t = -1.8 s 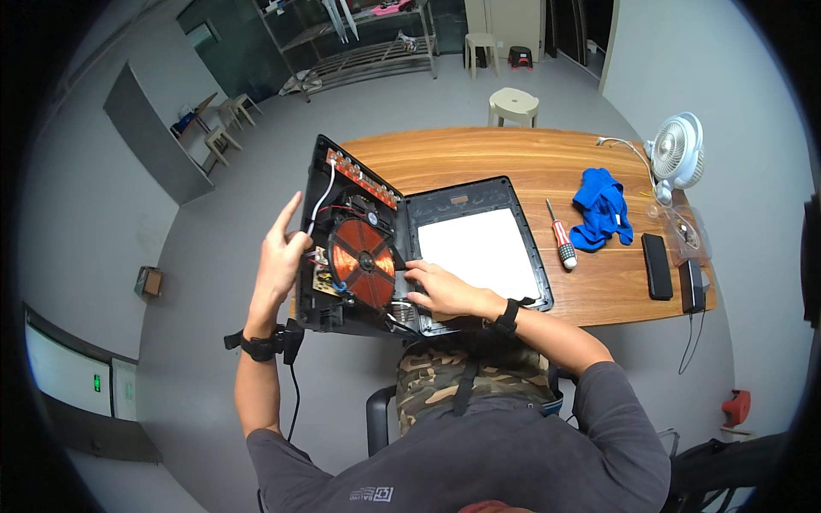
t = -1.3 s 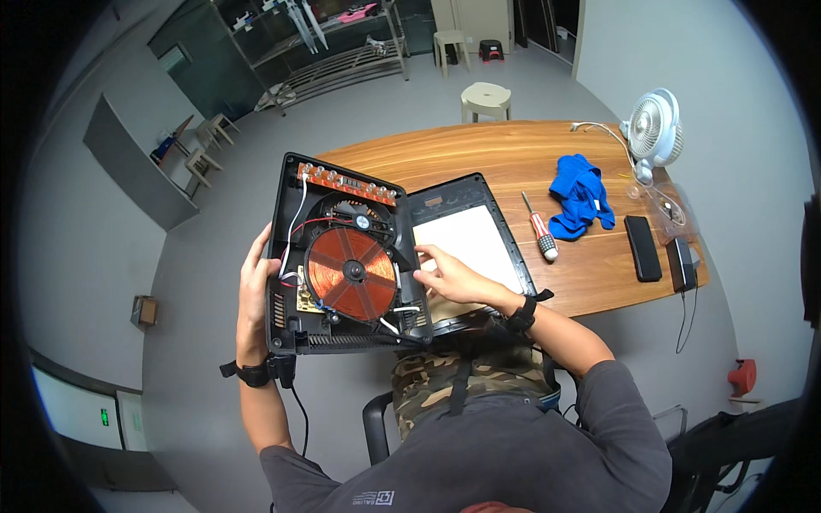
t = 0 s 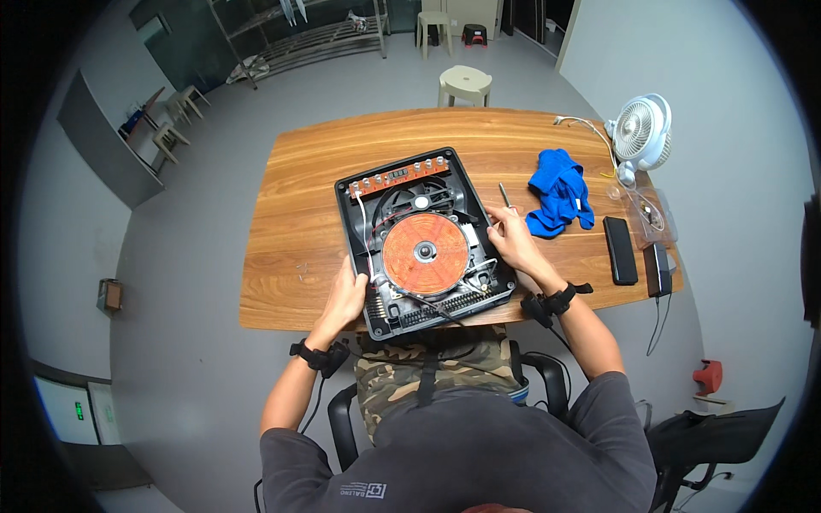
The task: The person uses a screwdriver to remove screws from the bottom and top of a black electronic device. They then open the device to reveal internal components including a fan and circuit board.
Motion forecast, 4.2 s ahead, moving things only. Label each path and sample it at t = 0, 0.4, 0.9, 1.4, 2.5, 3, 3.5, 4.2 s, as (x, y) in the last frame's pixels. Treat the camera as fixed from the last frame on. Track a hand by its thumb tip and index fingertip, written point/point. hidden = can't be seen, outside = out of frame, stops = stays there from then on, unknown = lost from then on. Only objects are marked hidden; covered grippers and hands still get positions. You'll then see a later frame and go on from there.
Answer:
black cooker base with copper coil: (423, 244) (422, 246) (420, 239) (417, 227) stops
black power cord: (445, 314) (445, 314) (445, 314) (445, 314) (445, 314) (428, 316) (392, 318) (366, 304)
left hand: (361, 274)/(359, 253) (359, 279)/(354, 260) (362, 270)/(362, 262) (357, 251)/(359, 243) (408, 298)/(429, 286) (398, 299)/(411, 286) (367, 300)/(354, 299) (370, 320)/(373, 312)
right hand: (490, 229)/(486, 207) (488, 236)/(487, 219) (492, 240)/(497, 245) (485, 232)/(491, 232) stops

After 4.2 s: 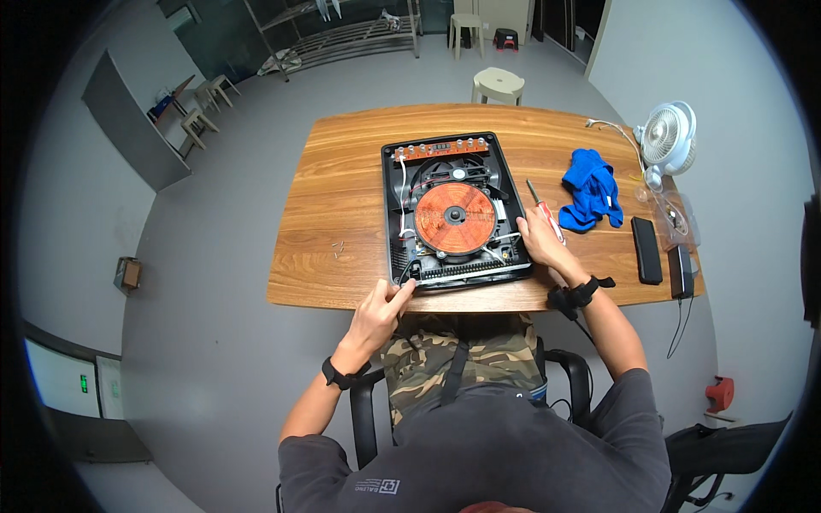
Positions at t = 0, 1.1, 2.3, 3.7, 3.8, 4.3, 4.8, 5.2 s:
black power cord: (403, 280) (397, 281) (391, 265) (398, 279) (398, 278) (398, 270) (391, 289) (394, 288)
left hand: (403, 300)/(407, 290) (398, 289)/(391, 298) (388, 267)/(380, 273) (390, 275)/(393, 301) (390, 276)/(394, 301) (397, 279)/(385, 284) (387, 272)/(401, 290) (400, 290)/(384, 291)
right hand: (517, 220)/(523, 222) (452, 256)/(439, 235) (412, 256)/(402, 240) (410, 277)/(403, 270) (410, 276)/(403, 271) (404, 253)/(402, 253) (404, 284)/(397, 274) (405, 285)/(400, 281)

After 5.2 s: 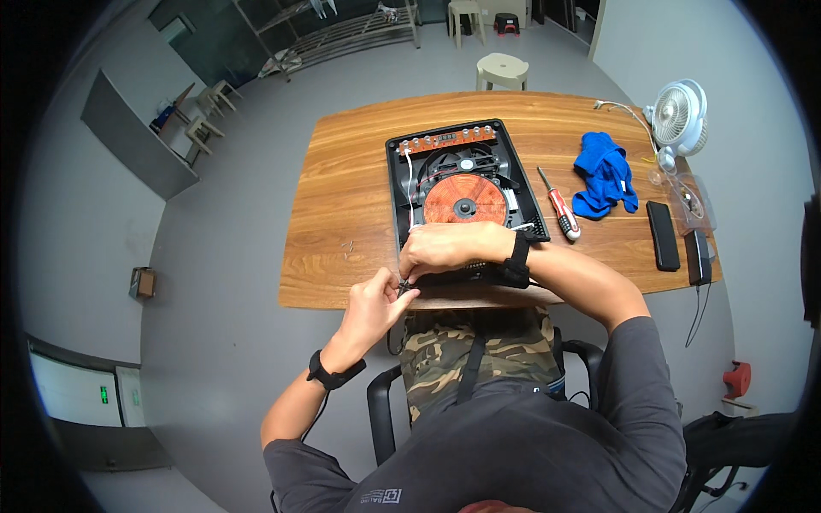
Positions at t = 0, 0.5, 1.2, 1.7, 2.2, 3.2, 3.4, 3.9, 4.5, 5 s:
red and white screwdriver: (562, 209) (562, 209) (562, 209) (562, 209) (562, 209) (566, 148) (541, 142) (512, 137) stops
black power cord: (404, 287) (411, 296) (430, 290) (429, 290) (428, 297) stops
left hand: (411, 288)/(395, 290) (408, 279)/(413, 298) (427, 288)/(429, 306) (429, 292)/(429, 306) (398, 293)/(391, 298) (460, 188)/(461, 177) (495, 167)/(499, 155) (500, 172)/(499, 166) stops
right hand: (415, 283)/(410, 279) (433, 243)/(424, 231) (456, 245)/(448, 237) (455, 249)/(447, 241) (551, 182)/(558, 176) (574, 157)/(580, 148) (536, 132)/(549, 134) (500, 128)/(520, 129) stops

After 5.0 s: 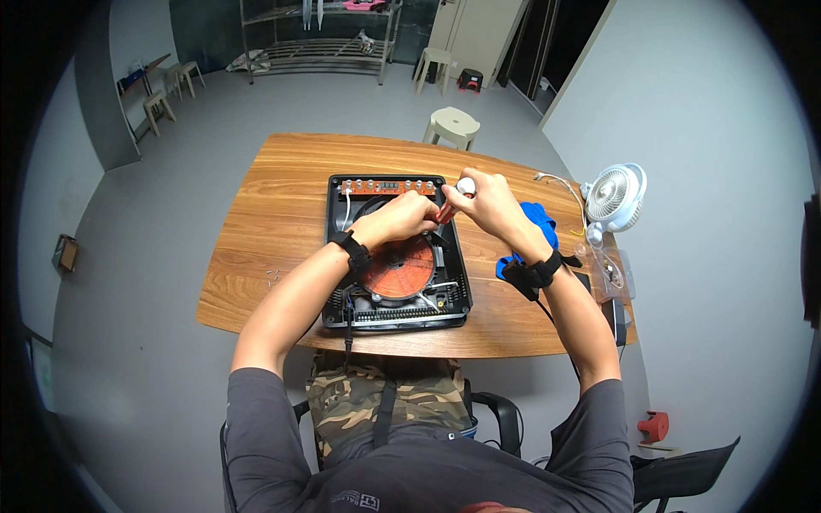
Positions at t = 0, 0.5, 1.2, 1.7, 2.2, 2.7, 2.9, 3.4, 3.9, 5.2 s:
red and white screwdriver: (453, 203) (452, 202) (449, 198) (446, 190) (439, 189) (434, 185) (431, 176) (422, 179) (429, 183) (429, 178)
left hand: (433, 227)/(434, 222) (432, 228)/(433, 224) (429, 229)/(426, 222) (436, 218)/(433, 210) (439, 212)/(434, 202) (432, 214)/(423, 199) (432, 211)/(421, 195) (423, 215)/(416, 199) stops
right hand: (443, 190)/(463, 193) (443, 190)/(461, 191) (438, 192)/(461, 184) (437, 186)/(447, 178) (431, 177)/(448, 177) (428, 185)/(438, 180) (425, 180)/(439, 178) (417, 189)/(432, 179) (423, 195)/(437, 176) (420, 192)/(436, 171)

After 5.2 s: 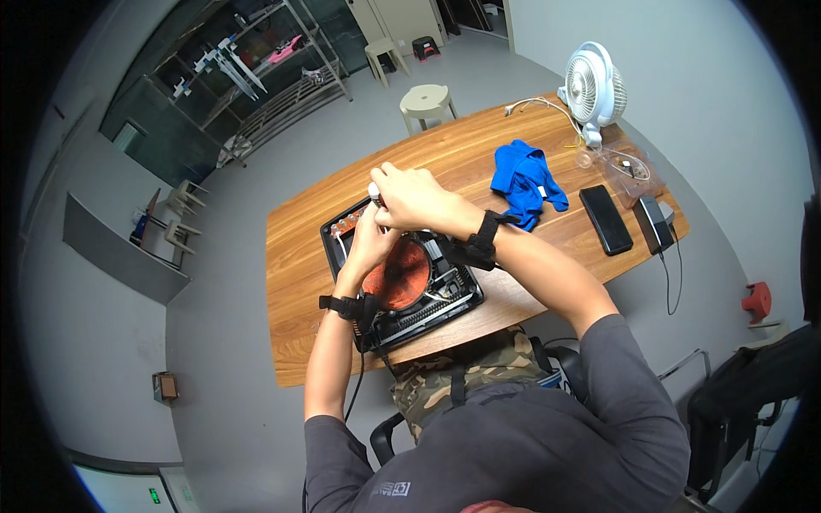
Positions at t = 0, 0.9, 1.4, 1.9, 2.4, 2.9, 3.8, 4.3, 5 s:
left hand: (404, 218)/(396, 213) (408, 216)/(396, 206) (406, 217)/(395, 210) (403, 218)/(391, 212) (410, 222)/(397, 213) (411, 218)/(398, 210) (407, 221)/(397, 215) (405, 221)/(393, 211) (380, 246)/(375, 240)
right hand: (378, 210)/(384, 183) (384, 204)/(379, 181) (377, 203)/(380, 177) (375, 210)/(382, 186) (382, 203)/(382, 180) (387, 202)/(388, 177) (391, 206)/(388, 178) (385, 204)/(385, 177) (359, 201)/(361, 174)

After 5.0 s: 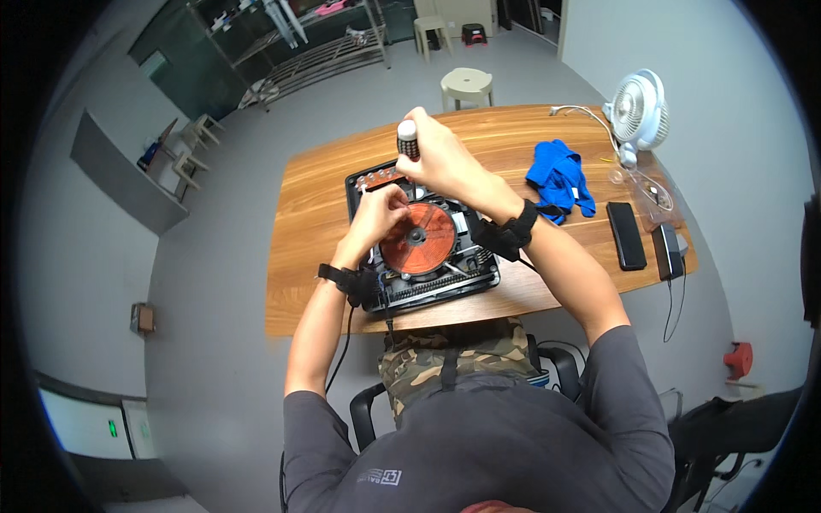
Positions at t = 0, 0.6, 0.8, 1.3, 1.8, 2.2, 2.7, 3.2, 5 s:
red and white screwdriver: (409, 146) (383, 167) (388, 165) (378, 200) (389, 228) (391, 229) (391, 239) (383, 250) (380, 246)
left hand: (406, 208)/(402, 201) (334, 243)/(332, 242) (337, 243)/(333, 242) (351, 226)/(355, 215) (401, 263)/(395, 253) (404, 262)/(395, 253) (402, 264)/(394, 252) (405, 264)/(393, 247) (404, 264)/(389, 245)
right hand: (405, 155)/(413, 129) (375, 180)/(387, 151) (378, 180)/(392, 151) (371, 209)/(375, 179) (384, 244)/(380, 208) (387, 244)/(381, 211) (392, 257)/(378, 225) (372, 270)/(380, 233) (377, 266)/(360, 232)

